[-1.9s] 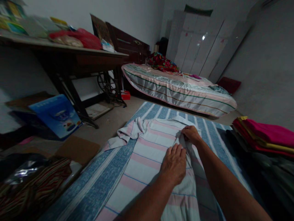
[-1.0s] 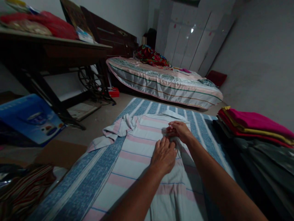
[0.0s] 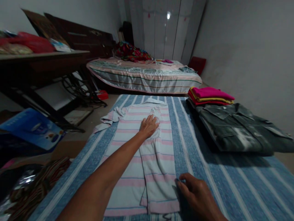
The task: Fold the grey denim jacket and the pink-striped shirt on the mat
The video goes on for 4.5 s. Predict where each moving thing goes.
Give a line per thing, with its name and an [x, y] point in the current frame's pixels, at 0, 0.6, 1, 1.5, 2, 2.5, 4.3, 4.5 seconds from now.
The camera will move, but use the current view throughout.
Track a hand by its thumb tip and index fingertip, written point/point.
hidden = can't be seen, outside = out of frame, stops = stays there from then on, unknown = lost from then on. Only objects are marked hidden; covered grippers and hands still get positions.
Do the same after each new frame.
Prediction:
pink-striped shirt: [142, 139] [140, 140] [140, 140] [140, 140] [139, 142] [139, 146] [141, 147] [140, 148]
left hand: [158, 124]/[156, 119] [159, 130]/[159, 124] [160, 130]/[159, 124] [160, 130]/[160, 124] [153, 134]/[154, 127] [142, 176]/[150, 169] [150, 197]/[151, 192] [151, 197]/[153, 190]
right hand: [179, 183]/[178, 186] [173, 195]/[175, 195] [170, 199]/[177, 202] [172, 206]/[172, 191] [170, 201]/[169, 191] [169, 203]/[169, 195] [170, 203]/[169, 201] [169, 203]/[170, 200]

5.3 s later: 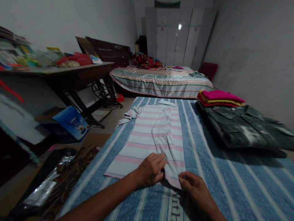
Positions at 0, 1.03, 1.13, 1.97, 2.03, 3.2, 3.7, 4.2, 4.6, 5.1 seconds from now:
right hand: [178, 177]/[178, 180] [181, 183]/[180, 182] [183, 183]/[183, 178] [178, 171]/[173, 167] [177, 169]/[173, 167] [179, 179]/[174, 176] [182, 179]/[176, 172] [182, 179]/[177, 171] [184, 182]/[179, 173] [185, 180]/[179, 172]

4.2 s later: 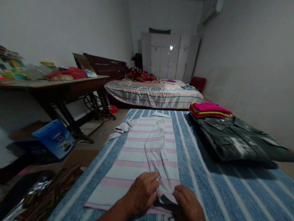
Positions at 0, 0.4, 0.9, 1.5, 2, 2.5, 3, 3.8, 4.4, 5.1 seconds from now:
right hand: [179, 204]/[173, 195] [180, 208]/[174, 197] [182, 206]/[174, 196] [181, 202]/[175, 202] [185, 193]/[178, 192] [169, 152]/[168, 155] [169, 152]/[169, 154] [168, 149]/[169, 151] [166, 140]/[166, 139] [164, 132]/[166, 132]

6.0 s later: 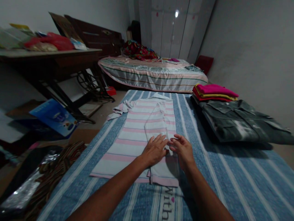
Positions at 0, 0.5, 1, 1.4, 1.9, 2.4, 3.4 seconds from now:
left hand: [167, 151]/[169, 142] [170, 157]/[168, 140] [169, 143]/[171, 138] [171, 148]/[172, 139] [171, 146]/[171, 138] [175, 155]/[173, 143] [175, 171]/[174, 154]
right hand: [173, 140]/[176, 136] [173, 139]/[176, 135] [175, 145]/[178, 143] [176, 150]/[179, 146] [176, 170]/[173, 165] [173, 194]/[167, 184] [181, 195]/[175, 189]

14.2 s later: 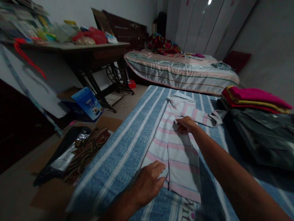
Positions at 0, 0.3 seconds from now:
right hand: [175, 120]/[176, 124] [172, 110]/[172, 113]

